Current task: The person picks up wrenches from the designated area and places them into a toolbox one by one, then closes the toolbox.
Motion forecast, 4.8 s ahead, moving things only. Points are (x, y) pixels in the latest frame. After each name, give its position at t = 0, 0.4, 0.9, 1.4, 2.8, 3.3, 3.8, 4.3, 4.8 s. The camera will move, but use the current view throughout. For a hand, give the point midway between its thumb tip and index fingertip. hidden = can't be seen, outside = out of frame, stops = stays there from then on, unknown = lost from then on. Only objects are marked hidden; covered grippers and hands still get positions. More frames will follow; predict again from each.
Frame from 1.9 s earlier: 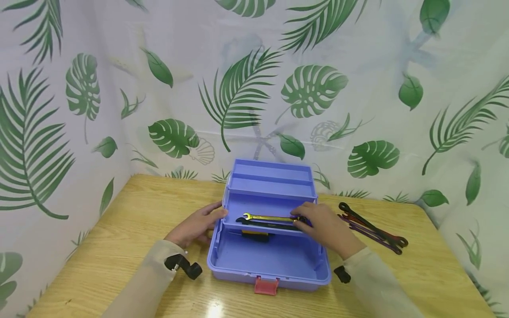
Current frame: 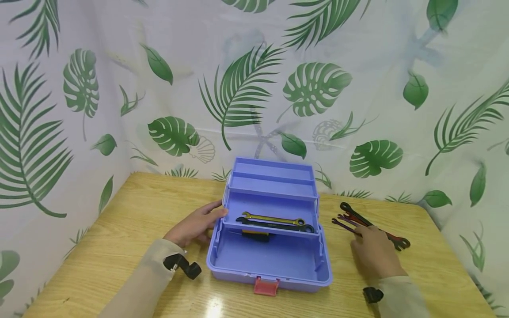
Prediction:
dark purple wrench: (355, 231) (357, 233) (351, 234) (349, 228) (349, 232) (346, 233) (348, 228) (347, 230) (345, 232)
right hand: (354, 230) (371, 239) (365, 241) (358, 232) (358, 240) (358, 241) (359, 235) (355, 237) (354, 241)

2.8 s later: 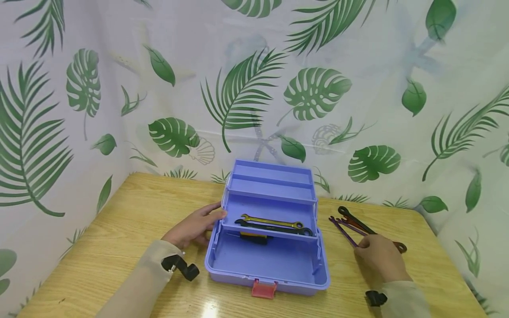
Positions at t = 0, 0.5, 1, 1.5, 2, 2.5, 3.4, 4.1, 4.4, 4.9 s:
dark purple wrench: (347, 235) (344, 236) (346, 232) (345, 234) (343, 236) (340, 233) (328, 197) (294, 218) (277, 221) (274, 218)
right hand: (355, 243) (356, 244) (356, 238) (353, 241) (351, 245) (351, 240) (344, 209) (316, 218) (302, 218) (296, 215)

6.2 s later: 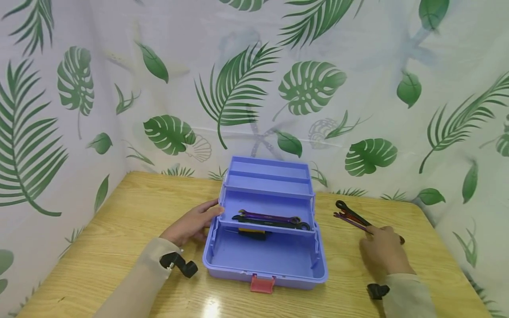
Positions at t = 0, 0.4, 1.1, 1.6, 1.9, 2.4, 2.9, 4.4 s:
purple wrench: (358, 225) (358, 226) (355, 229) (352, 231) (351, 231) (350, 231) (351, 230) (343, 227)
right hand: (364, 226) (364, 227) (364, 230) (365, 237) (365, 239) (362, 239) (360, 239) (352, 235)

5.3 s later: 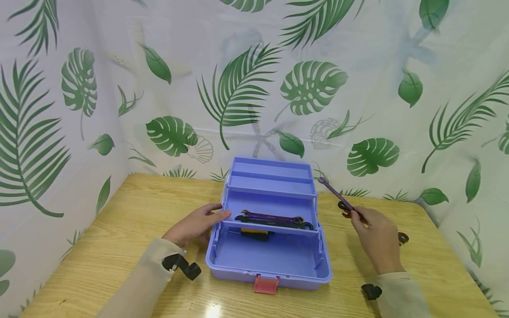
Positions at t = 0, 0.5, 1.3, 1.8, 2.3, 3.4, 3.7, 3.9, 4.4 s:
purple wrench: (340, 198) (324, 202) (296, 206) (281, 212) stops
large black wrench: (402, 238) (402, 238) (402, 238) (402, 238) (402, 238) (372, 222) (371, 222) stops
right hand: (352, 206) (339, 206) (316, 206) (302, 210) (330, 200) (387, 233) (386, 235) (382, 238) (380, 240)

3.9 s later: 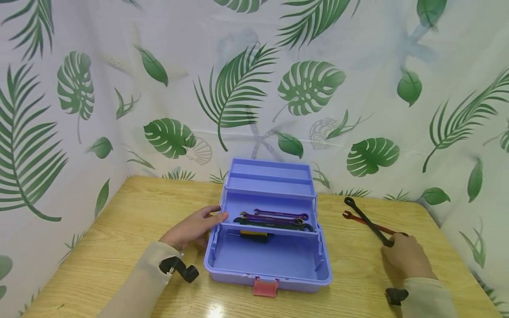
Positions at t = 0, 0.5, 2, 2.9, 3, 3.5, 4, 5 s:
large black wrench: (369, 223) (367, 226) (350, 227) (348, 227) (348, 227) (347, 228) (351, 222) (350, 215)
right hand: (383, 239) (381, 241) (365, 238) (365, 239) (364, 239) (364, 240) (365, 231) (364, 219)

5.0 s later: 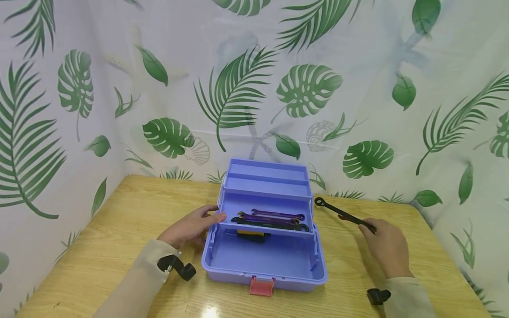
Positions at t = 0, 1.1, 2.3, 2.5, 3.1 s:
large black wrench: (346, 215) (350, 202) (299, 210) (285, 211) (274, 211)
right hand: (359, 220) (367, 210) (325, 212) (310, 212) (298, 213)

